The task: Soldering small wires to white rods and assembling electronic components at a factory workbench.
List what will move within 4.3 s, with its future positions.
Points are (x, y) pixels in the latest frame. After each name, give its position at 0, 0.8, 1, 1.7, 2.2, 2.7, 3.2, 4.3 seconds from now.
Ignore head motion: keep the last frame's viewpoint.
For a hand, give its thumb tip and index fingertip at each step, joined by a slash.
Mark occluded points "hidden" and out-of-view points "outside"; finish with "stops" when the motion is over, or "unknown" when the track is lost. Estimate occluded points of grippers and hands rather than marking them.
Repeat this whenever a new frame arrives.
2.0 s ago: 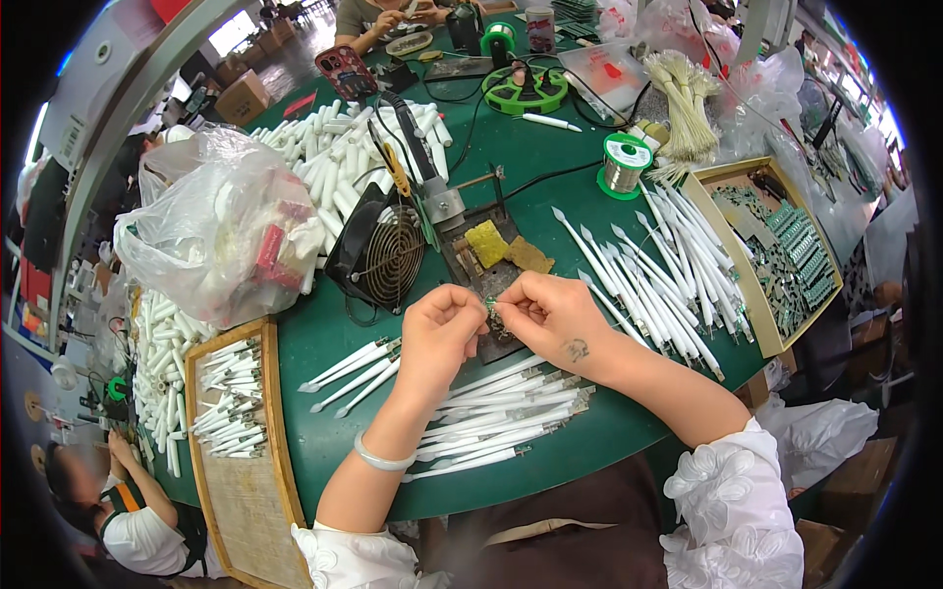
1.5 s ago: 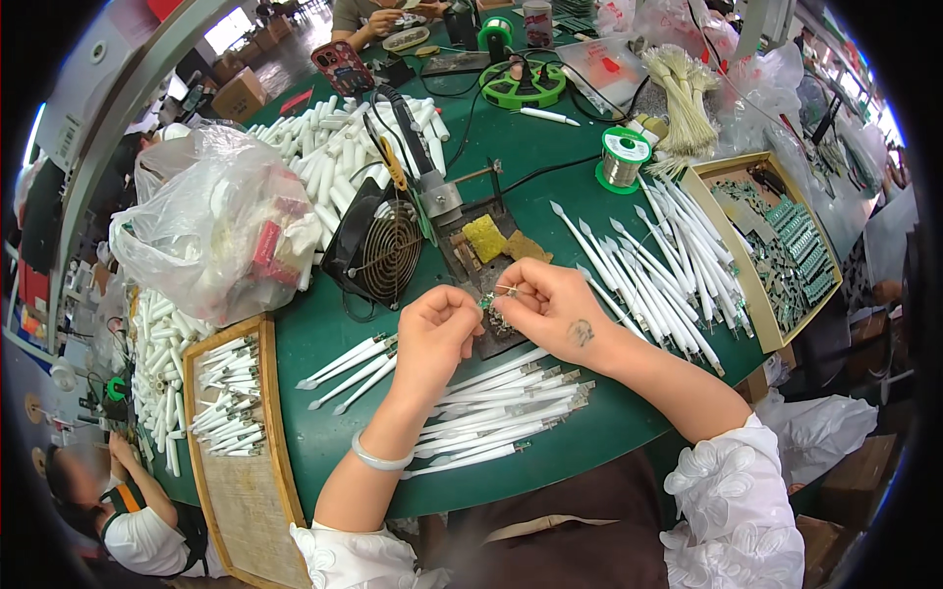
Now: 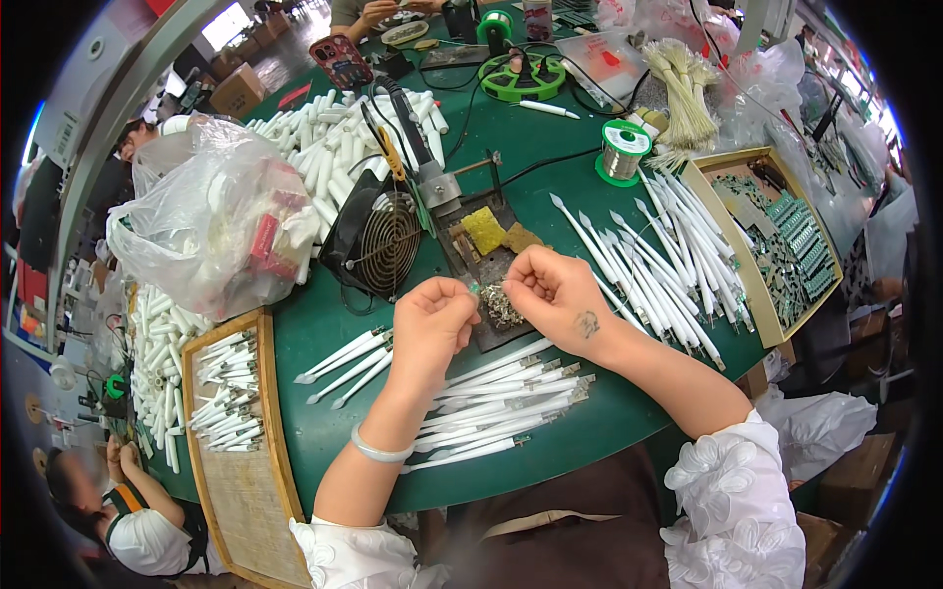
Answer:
white rod with circuit board: (471, 297) (388, 354) (359, 390) stops
white rod with circuit board: (497, 364) (498, 359) (488, 354) (482, 343) stops
left hand: (472, 299)/(470, 298) (385, 368)/(381, 359) (445, 361)/(441, 343) (490, 345)/(491, 342) (493, 353)/(489, 351) stops
right hand: (505, 290)/(515, 291) (577, 329)/(573, 319) (553, 330)/(554, 326) (513, 333)/(507, 324) (506, 342)/(508, 332) (509, 338)/(508, 328) (506, 338)/(506, 330) (501, 337)/(499, 326)

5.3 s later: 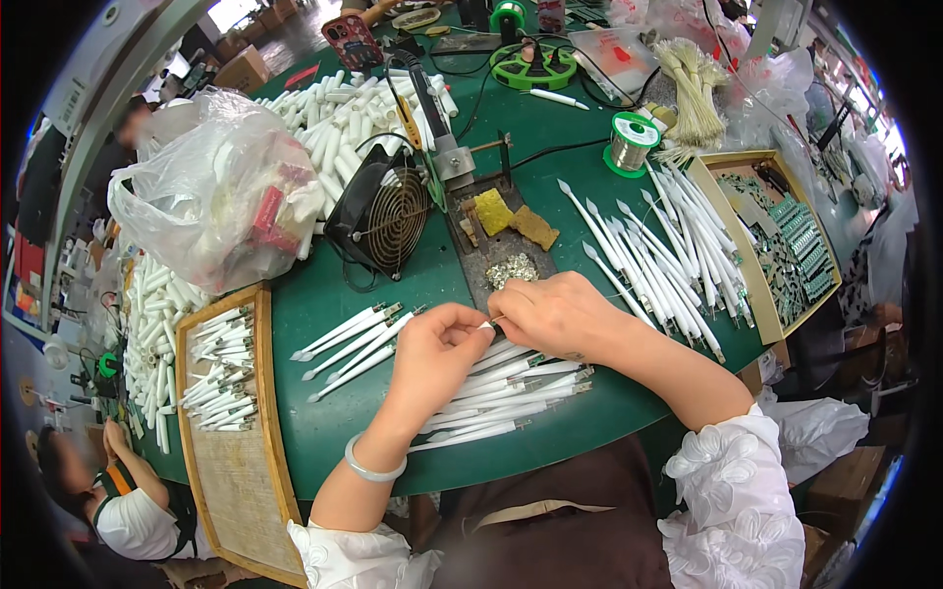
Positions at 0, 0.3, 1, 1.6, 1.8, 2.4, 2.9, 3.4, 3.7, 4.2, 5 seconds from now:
white rod with circuit board: (480, 328) (481, 324) (481, 315) (473, 300) (473, 299) (485, 287) (489, 279) (484, 274) (486, 274) (474, 278) (387, 335)
white rod with circuit board: hidden hidden (484, 348) (484, 348) (484, 348) (484, 348) (484, 348) (484, 348) (484, 348) (484, 348) (463, 354)
left hand: (486, 333)/(483, 329) (488, 329)/(485, 324) (478, 315)/(478, 318) (479, 279)/(482, 284) (478, 275)/(481, 279) (483, 278)/(484, 283) (485, 282)/(486, 288) (478, 276)/(483, 279) (479, 274)/(484, 276) (466, 281)/(471, 287) (375, 341)/(372, 334)
right hand: (506, 317)/(504, 309) (507, 319)/(506, 310) (514, 305)/(519, 292) (508, 283)/(518, 278) (505, 277)/(516, 274) (510, 274)/(518, 269) (501, 279)/(510, 277) (506, 280)/(515, 279) (504, 277)/(512, 275) (513, 282)/(522, 281) (545, 324)/(547, 320)

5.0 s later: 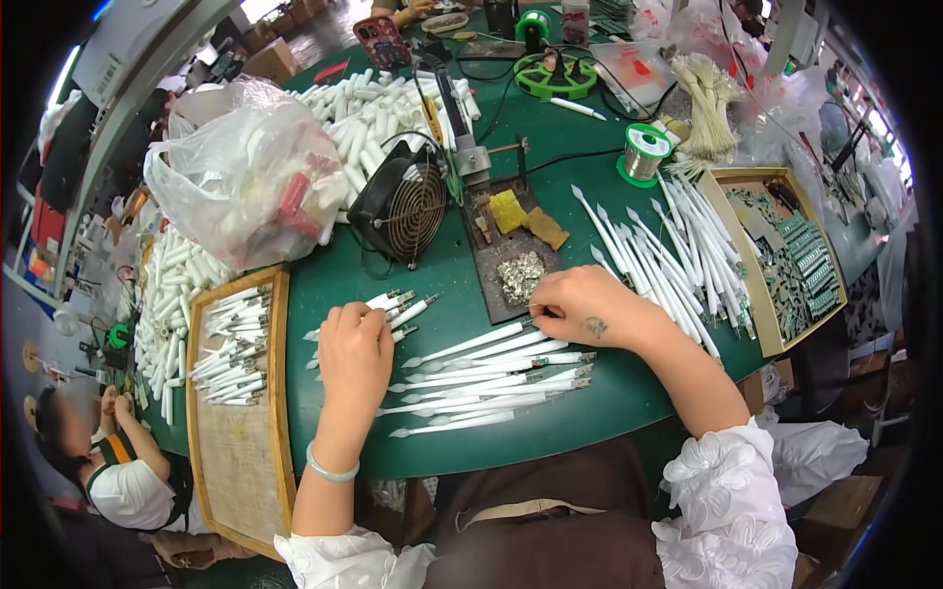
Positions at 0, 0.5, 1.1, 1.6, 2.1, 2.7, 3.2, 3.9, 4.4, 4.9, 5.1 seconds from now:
white rod with circuit board: (398, 320) (367, 350) stops
white rod with circuit board: (469, 345) (491, 311) (491, 319) (493, 313) (493, 316) (490, 313) (492, 289) (496, 270) (487, 291) (487, 295) (497, 274)
left hand: (386, 326)/(384, 319) (486, 311)/(490, 311) (497, 321)/(495, 317) (491, 312)/(492, 314) (495, 314)/(496, 315) (491, 312)/(491, 316) (487, 293)/(490, 295) (488, 271)/(492, 273) (491, 278)/(493, 282) stops
right hand: (548, 321)/(551, 318) (520, 305)/(521, 293) (515, 319)/(515, 306) (517, 309)/(514, 300) (513, 316)/(514, 305) (514, 315)/(514, 300) (523, 284)/(528, 273) (516, 275)/(522, 269) stops

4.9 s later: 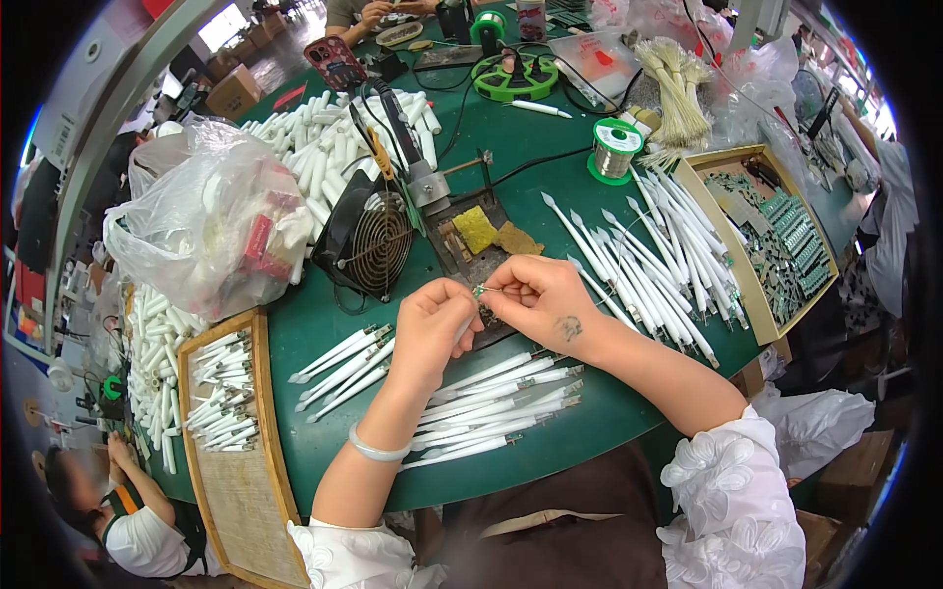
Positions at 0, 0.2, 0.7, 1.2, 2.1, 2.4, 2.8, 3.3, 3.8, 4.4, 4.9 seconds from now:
white rod with circuit board: (464, 324) (472, 301) (467, 295) (461, 293) (351, 395) stops
white rod with circuit board: (483, 374) (483, 374) (483, 374) (483, 374) (475, 361) (482, 336) (482, 330) (474, 318) (470, 298) stops
left hand: (470, 302)/(472, 307) (471, 300)/(473, 307) (462, 295)/(466, 299) (456, 295)/(461, 298) (444, 355)/(439, 341) (487, 339)/(484, 336) (486, 333)/(485, 337) (472, 310)/(477, 313) (465, 292)/(469, 295) stops
right hand: (491, 298)/(498, 292) (488, 297)/(496, 293) (490, 296)/(496, 293) (492, 297)/(501, 295) (529, 339)/(533, 338) (505, 328)/(514, 324) (499, 325)/(509, 323) (500, 306)/(506, 300) (493, 295)/(497, 289) stops

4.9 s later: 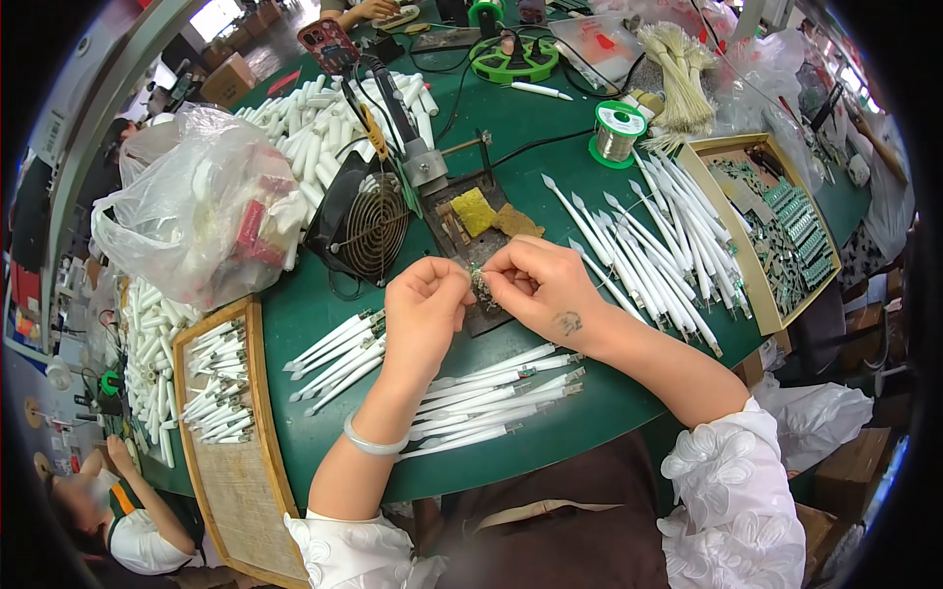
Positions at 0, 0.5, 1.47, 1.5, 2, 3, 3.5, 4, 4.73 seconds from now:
white rod with circuit board: (469, 280) (437, 310) (349, 368) stops
white rod with circuit board: (502, 365) (502, 365) (487, 322) (489, 319) (483, 313) (484, 316) (485, 317) (481, 309) (469, 283)
left hand: (463, 280)/(466, 280) (438, 291)/(443, 294) (492, 325)/(488, 321) (490, 322)/(488, 319) (482, 316)/(485, 312) unknown
right hand: (491, 282)/(495, 276) (507, 273)/(514, 273) (518, 311)/(521, 305) (519, 309)/(520, 302) (518, 311)/(514, 302) (512, 307)/(504, 300) (508, 314)/(508, 304) (505, 309)/(505, 298) (494, 282)/(502, 278)

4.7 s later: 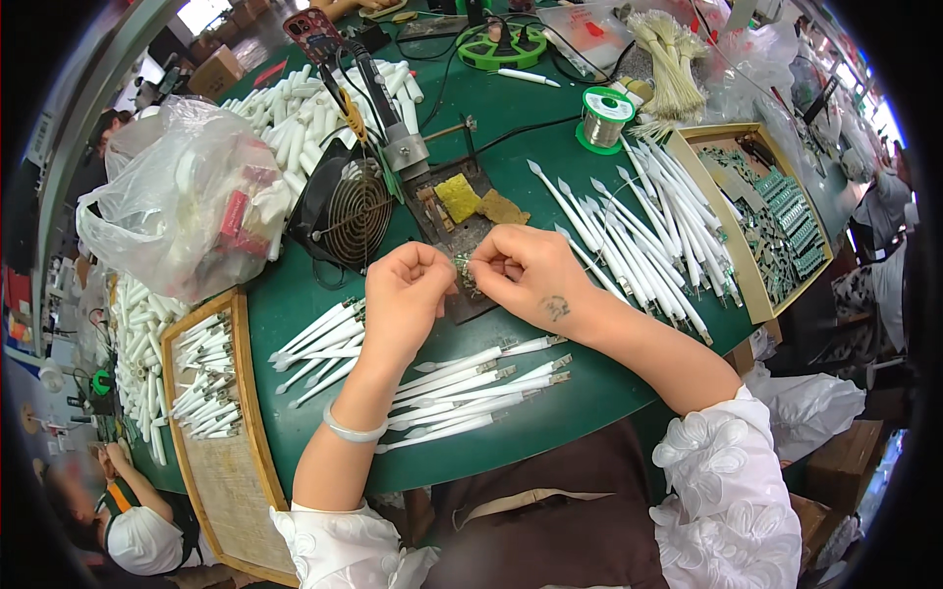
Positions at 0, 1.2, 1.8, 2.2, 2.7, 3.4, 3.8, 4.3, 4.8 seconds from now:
white rod with circuit board: (452, 269) (449, 268) (417, 280) (354, 327) hidden hidden hidden hidden hidden
white rod with circuit board: (451, 370) (451, 370) (451, 370) (437, 373) (469, 315) (461, 287) (453, 267) stops
left hand: (449, 270)/(452, 272) (447, 265)/(447, 264) (419, 280)/(420, 281) (366, 331)/(365, 322) (471, 315)/(467, 315) (455, 287)/(458, 291) (446, 266)/(450, 270) stops
right hand: (478, 267)/(486, 264) (474, 268)/(480, 262) (500, 299)/(505, 291) (516, 333)/(521, 328) (488, 304)/(495, 303) (484, 270)/(496, 271) (478, 267)/(486, 263) stops

